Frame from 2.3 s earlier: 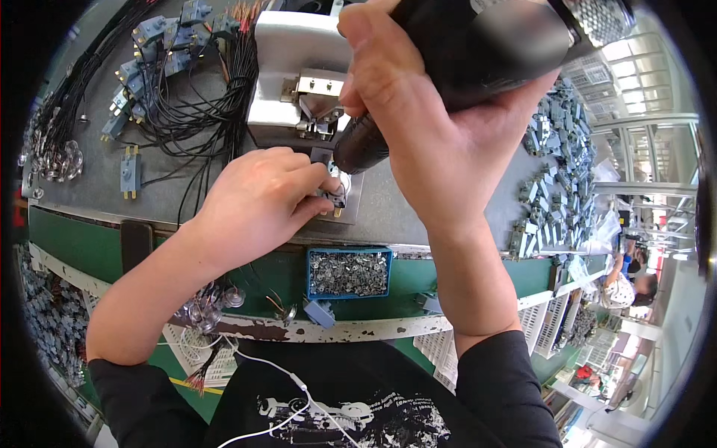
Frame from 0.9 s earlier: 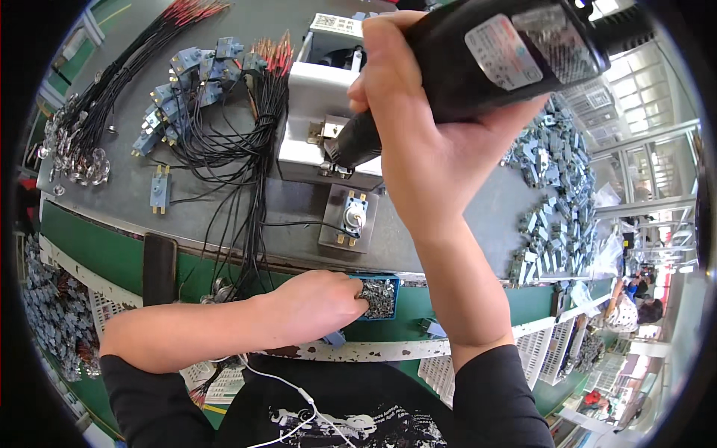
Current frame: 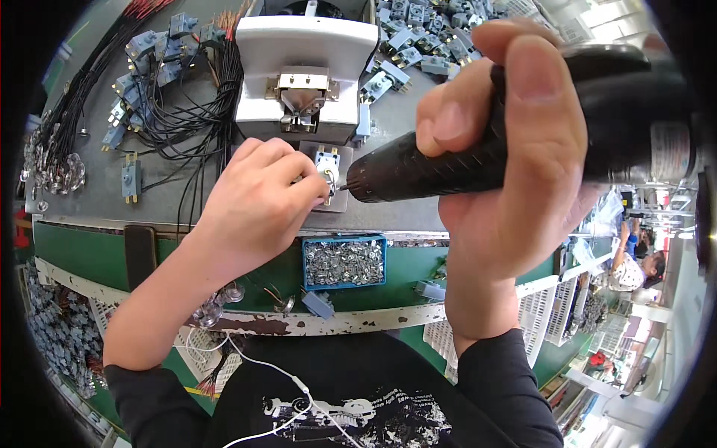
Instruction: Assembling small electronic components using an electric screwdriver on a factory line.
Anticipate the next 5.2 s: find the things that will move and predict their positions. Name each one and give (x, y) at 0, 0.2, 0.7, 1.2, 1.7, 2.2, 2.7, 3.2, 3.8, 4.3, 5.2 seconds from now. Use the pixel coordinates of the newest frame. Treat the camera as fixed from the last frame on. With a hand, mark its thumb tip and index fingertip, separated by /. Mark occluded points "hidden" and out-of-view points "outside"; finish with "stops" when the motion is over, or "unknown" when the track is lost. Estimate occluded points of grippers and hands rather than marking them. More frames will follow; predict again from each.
black electric screwdriver: (527, 137) (527, 153) (511, 124) (497, 94) (524, 120) (400, 23) stops
blue thermostat housing with wired metal capsule: (326, 174) (326, 174) (326, 174) (329, 184) (332, 195) hidden hidden hidden hidden hidden hidden
blue thermostat housing: hidden hidden hidden hidden hidden hidden (381, 178) (334, 174) (324, 172) stops
round metal capsule with black wire: hidden hidden hidden hidden hidden hidden (278, 303) (267, 333) (372, 283) (389, 208) (360, 235)
left hand: (313, 197)/(315, 194) (321, 197)/(317, 190) (323, 195)/(319, 172) (323, 201)/(329, 164) (311, 216)/(333, 183) (98, 63)/(101, 38) (231, 266)/(243, 254) (229, 268)/(238, 258) (271, 219)/(270, 201) (294, 207)/(317, 185) (298, 235)/(311, 226)
right hand: (543, 67)/(477, 35) (562, 112)/(480, 61) (394, 95)/(421, 33) (318, 93)/(330, 67) (550, 78)/(484, 21) (510, 168)/(524, 158) (380, 197)/(376, 156) (344, 213)/(319, 178) (386, 277)/(341, 217) (362, 221)/(374, 174) (365, 239)/(336, 213)

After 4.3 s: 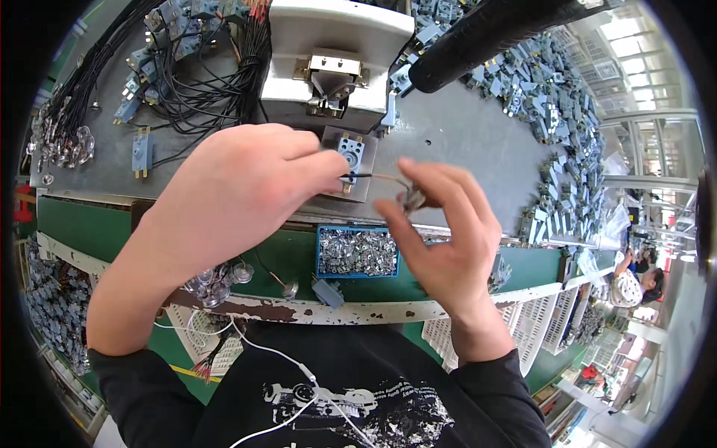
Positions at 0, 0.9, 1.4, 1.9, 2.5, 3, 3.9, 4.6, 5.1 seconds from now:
black electric screwdriver: (493, 31) (493, 31) (493, 31) (493, 31) (493, 31) (542, 65) (486, 5) (471, 31) (454, 35)
round metal capsule with black wire: (410, 199) (380, 224) (376, 221) (338, 221) (340, 161) stops
left hand: (314, 192)/(340, 171) (316, 221)/(331, 212) (314, 213)/(330, 210) (300, 254)/(312, 250) (322, 177)/(330, 157) (323, 178)/(327, 162) (330, 179)/(336, 164) (326, 178)/(332, 163) (323, 178)/(331, 164)
right hand: (382, 211)/(398, 164) (387, 228)/(357, 201) (374, 239)/(359, 202) (335, 243)/(322, 218) (443, 161)/(446, 121) outside outside outside outside

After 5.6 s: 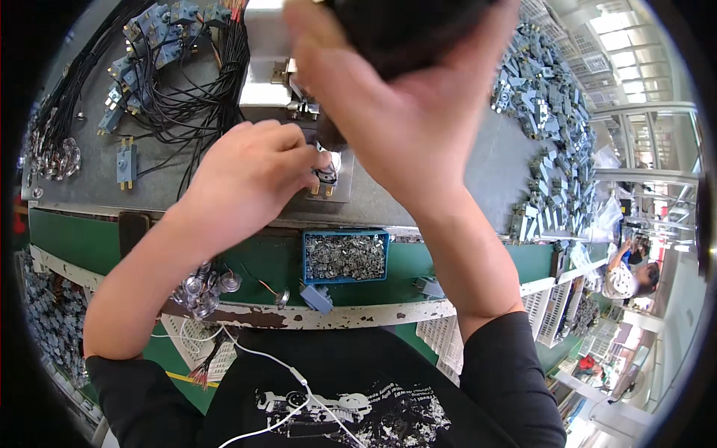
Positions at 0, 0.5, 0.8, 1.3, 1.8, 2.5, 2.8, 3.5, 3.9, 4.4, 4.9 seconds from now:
black electric screwdriver: (392, 34) (379, 1) outside (539, 116) (520, 117) (521, 122) (512, 119) (568, 89) (527, 35) outside (513, 21)
left hand: (309, 181)/(316, 165) (320, 277)/(329, 270) (325, 277)/(332, 269) (315, 189)/(320, 183) (324, 187)/(328, 159) (325, 189)/(330, 154) (325, 190)/(330, 155) (324, 194)/(321, 167) (324, 193)/(320, 169) (323, 195)/(324, 171) (325, 194)/(321, 184)

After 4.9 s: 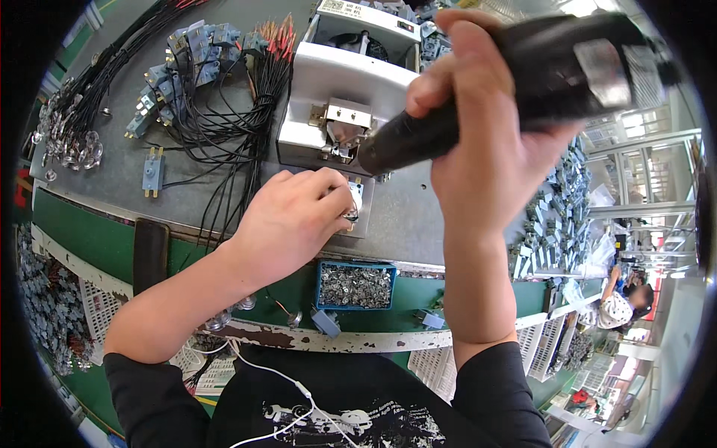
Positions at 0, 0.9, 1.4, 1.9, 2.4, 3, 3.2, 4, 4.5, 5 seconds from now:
black electric screwdriver: (515, 87) (449, 42) (526, 153) (512, 179) (496, 169) (521, 150) (488, 105) stops
blue thermostat housing: (352, 204) (352, 204) (352, 204) (352, 204) (352, 204) (345, 218) (230, 64) hidden hidden hidden
round metal capsule with black wire: (351, 208) (351, 208) (351, 208) (351, 208) (346, 217) (340, 227) hidden hidden hidden hidden
round metal capsule with black wire: hidden hidden hidden hidden hidden hidden hidden (330, 327) (312, 313) (311, 296)
left hand: (341, 225)/(340, 216) (338, 226)/(337, 218) (340, 223)/(341, 199) (341, 222)/(345, 194) (347, 219)/(354, 187) (317, 245)/(342, 217) (214, 121)/(214, 84) (257, 221)/(254, 210) (243, 267)/(258, 255) (248, 265)/(277, 249)
right hand: (455, 39)/(470, 19) (339, 43)/outside (496, 103)/(513, 45) (465, 143)/(543, 81) (375, 167)/(390, 132) (523, 111)/(532, 62) (524, 159)/(619, 161) (269, 265)/(265, 250) (280, 262)/(285, 252) (302, 254)/(298, 248)

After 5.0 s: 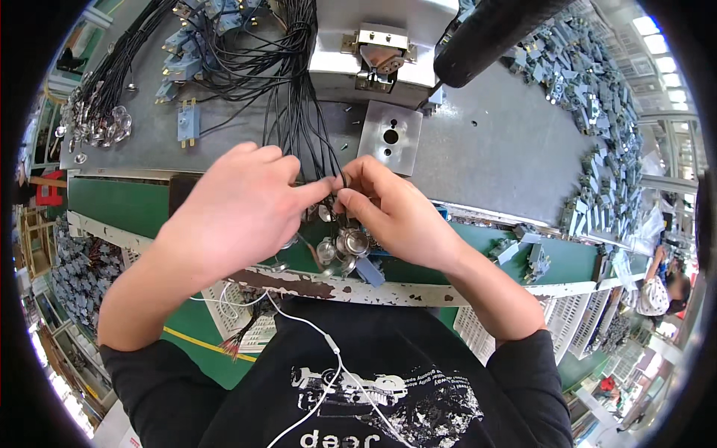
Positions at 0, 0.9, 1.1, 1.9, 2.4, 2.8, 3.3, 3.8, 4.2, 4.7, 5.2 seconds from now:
round metal capsule with black wire: (354, 241) hidden hidden (419, 202) (419, 180) (410, 179) (399, 178) (396, 204) (416, 197) (380, 191) (366, 211)
left hand: (285, 208)/(317, 190) (269, 231)/(284, 233) (252, 230)/(265, 235) (336, 187)/(360, 168) (332, 172)/(348, 158) (341, 193)/(346, 176) (349, 187)/(352, 177) (346, 208)/(338, 191) (350, 196)/(366, 191) (346, 218)/(363, 209) (334, 229)/(356, 212)
right hand: (344, 195)/(341, 189) (316, 208)/(317, 195) (311, 206)/(312, 196) (388, 222)/(385, 171) (419, 190)/(386, 166) (399, 180)/(382, 174) (402, 164)/(386, 169) (398, 222)/(378, 187) (407, 218)/(389, 178) (386, 217)/(375, 181) (396, 290)/(378, 264)

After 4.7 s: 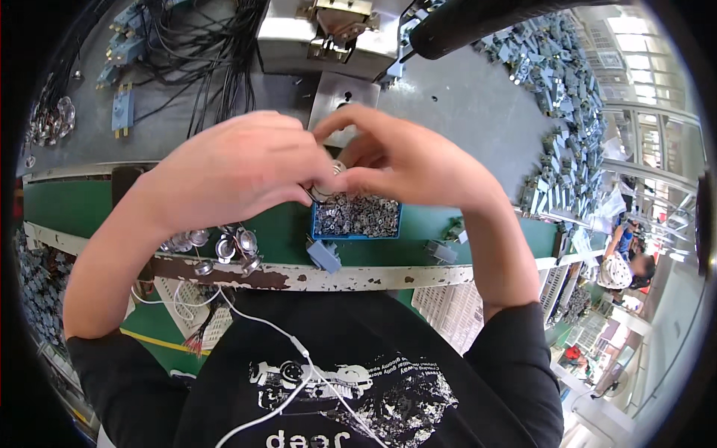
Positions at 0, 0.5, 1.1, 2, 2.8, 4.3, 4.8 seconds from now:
black electric screwdriver: (476, 17) (476, 17) (476, 17) outside outside (513, 0) outside
blue thermostat housing: (324, 256) (331, 269) (348, 113) stops
round metal capsule with black wire: (334, 174) (318, 197) (323, 192) (346, 113) stops
left hand: (296, 205)/(316, 194) (283, 219)/(308, 198) (295, 214)/(316, 199) (326, 132)/(331, 113) (336, 136)/(337, 117) (336, 132)/(336, 110) (338, 130)/(338, 108)
right hand: (341, 202)/(328, 162) (355, 280)/(334, 254) (349, 143)/(339, 97) unknown

